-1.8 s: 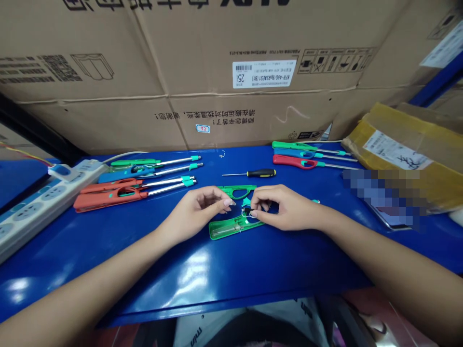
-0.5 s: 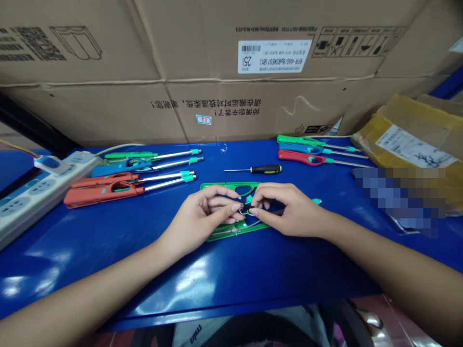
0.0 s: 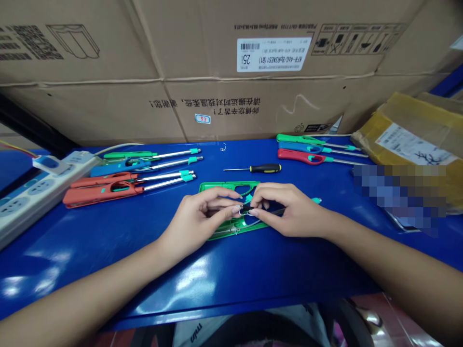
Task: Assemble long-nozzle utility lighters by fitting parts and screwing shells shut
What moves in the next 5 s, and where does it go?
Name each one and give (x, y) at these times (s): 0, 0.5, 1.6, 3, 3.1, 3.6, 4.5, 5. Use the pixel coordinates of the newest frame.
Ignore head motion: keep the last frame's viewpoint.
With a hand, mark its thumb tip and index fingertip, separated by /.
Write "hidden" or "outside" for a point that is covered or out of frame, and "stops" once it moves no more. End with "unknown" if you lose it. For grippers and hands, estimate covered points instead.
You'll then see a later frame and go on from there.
left hand: (242, 210)/(241, 200) (237, 213)/(245, 204) (244, 221)/(241, 206) (241, 215)/(242, 212) (241, 214)/(241, 214) (240, 214)/(243, 212) (240, 215)/(246, 215) (241, 219)/(247, 211)

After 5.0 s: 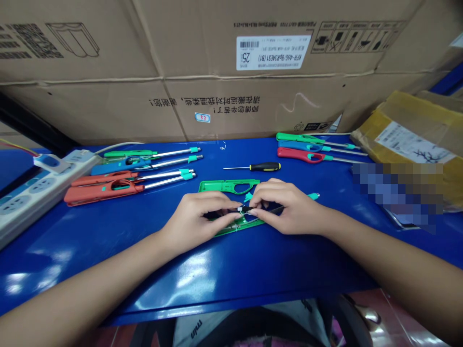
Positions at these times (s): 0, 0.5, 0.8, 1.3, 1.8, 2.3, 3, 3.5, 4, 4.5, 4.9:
green long-nozzle lighter body: (239, 224) (239, 221) (240, 222) (239, 223) (240, 225) (240, 224) (244, 220) (246, 218) (245, 212) (248, 209) (249, 210)
left hand: (241, 217)/(247, 208) (243, 225)/(249, 206) (241, 224)/(250, 210) (242, 226)/(250, 216) (244, 238)/(247, 216) (241, 231)/(250, 215) (239, 231)/(245, 217) (242, 226)/(243, 213) (240, 220)/(245, 207) (237, 221)/(256, 213) (233, 218)/(253, 214)
right hand: (252, 213)/(255, 215) (253, 217)/(254, 216) (253, 218)/(253, 216) (253, 219)/(254, 219) (252, 217)/(253, 220) (251, 217)/(252, 219) (249, 208)/(253, 209) (250, 207)/(253, 206) (250, 201)/(255, 199) (266, 211)/(264, 215) (265, 213)/(261, 215)

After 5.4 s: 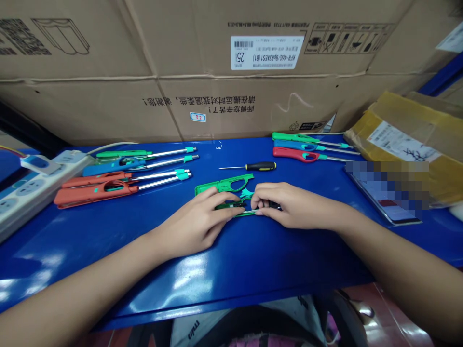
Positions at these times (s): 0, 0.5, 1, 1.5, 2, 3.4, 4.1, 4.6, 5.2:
green long-nozzle lighter body: (245, 209) (244, 210) (246, 209) (246, 210) (246, 210) (242, 210) (235, 210) (234, 210) (234, 206)
small teal trigger piece: (247, 194) (247, 194) (245, 193) (248, 194) (253, 200) (246, 206) (242, 206) (239, 207) (237, 207)
left hand: (229, 217)/(247, 212) (230, 216)/(247, 210) (228, 216)/(245, 209) (225, 216)/(240, 198) (225, 217)/(240, 198) (233, 216)/(243, 198) (234, 217)/(239, 197) (228, 218)/(240, 198) (236, 209)/(241, 201)
right hand: (260, 209)/(256, 214) (257, 213)/(254, 217) (256, 193)/(253, 195) (254, 196)/(250, 191) (259, 205)/(254, 197) (252, 208)/(251, 212) (248, 210)/(246, 204) (245, 211)/(241, 204) (243, 213)/(246, 204)

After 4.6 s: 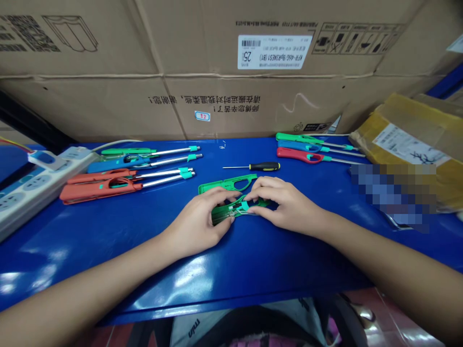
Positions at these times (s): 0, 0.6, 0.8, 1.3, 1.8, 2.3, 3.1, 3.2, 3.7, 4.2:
left hand: (232, 217)/(244, 198) (240, 208)/(244, 200) (240, 207)/(243, 198) (243, 207)/(241, 201) (243, 210)/(244, 202) (242, 211)/(245, 201) (237, 206)/(239, 196) stops
right hand: (249, 210)/(245, 203) (247, 213)/(249, 204) (252, 209)/(248, 204) (253, 209)/(247, 207) (248, 213)/(249, 209) (249, 216)/(246, 207) (267, 205)/(265, 204) (267, 204)/(264, 205) (266, 203)/(259, 207) (271, 202)/(263, 209)

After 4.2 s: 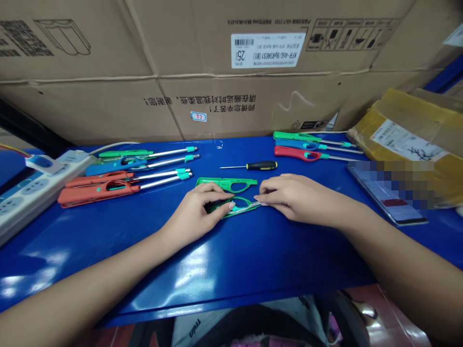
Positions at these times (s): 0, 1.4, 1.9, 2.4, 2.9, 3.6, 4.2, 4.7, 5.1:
small teal trigger piece: (234, 209) (235, 209) (235, 209) (236, 210) (240, 207) (239, 204) stops
left hand: (235, 206)/(238, 197) (235, 205)/(238, 199) (235, 205)/(237, 198) (235, 205)/(239, 194) (236, 218)/(239, 215) (235, 217)/(238, 216) (238, 223)/(244, 217) (235, 219)/(243, 216) (234, 219)/(239, 212)
right hand: (268, 202)/(261, 208) (259, 206)/(254, 210) (257, 206)/(256, 211) (256, 204)/(258, 209) (253, 211)/(252, 207) (253, 208)/(249, 212) (258, 208)/(248, 210) (257, 206)/(251, 207) (259, 205)/(254, 206)

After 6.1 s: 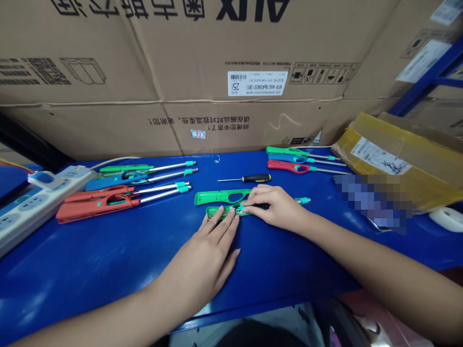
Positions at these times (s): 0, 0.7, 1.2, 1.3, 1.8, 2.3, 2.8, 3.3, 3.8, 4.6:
green lighter cover shell: (223, 197) (223, 197) (223, 195) (224, 196) (226, 195) (239, 204) (238, 207) (239, 209) (237, 209) (237, 201)
left hand: (237, 249)/(245, 219) (237, 249)/(239, 214) (210, 200)/(210, 190) (209, 199)/(209, 189) (209, 197)/(216, 196) (226, 215)/(230, 199) (227, 217)/(231, 204) (229, 219)/(232, 206) (228, 221)/(235, 206) (222, 209)/(227, 201)
right hand: (243, 210)/(240, 210) (250, 207)/(245, 203) (260, 188)/(255, 188) (259, 190)/(254, 188) (256, 193)/(252, 193) (269, 204)/(272, 205) (254, 213)/(248, 198) (252, 213)/(246, 203) (248, 214)/(241, 206) (254, 206)/(247, 200)

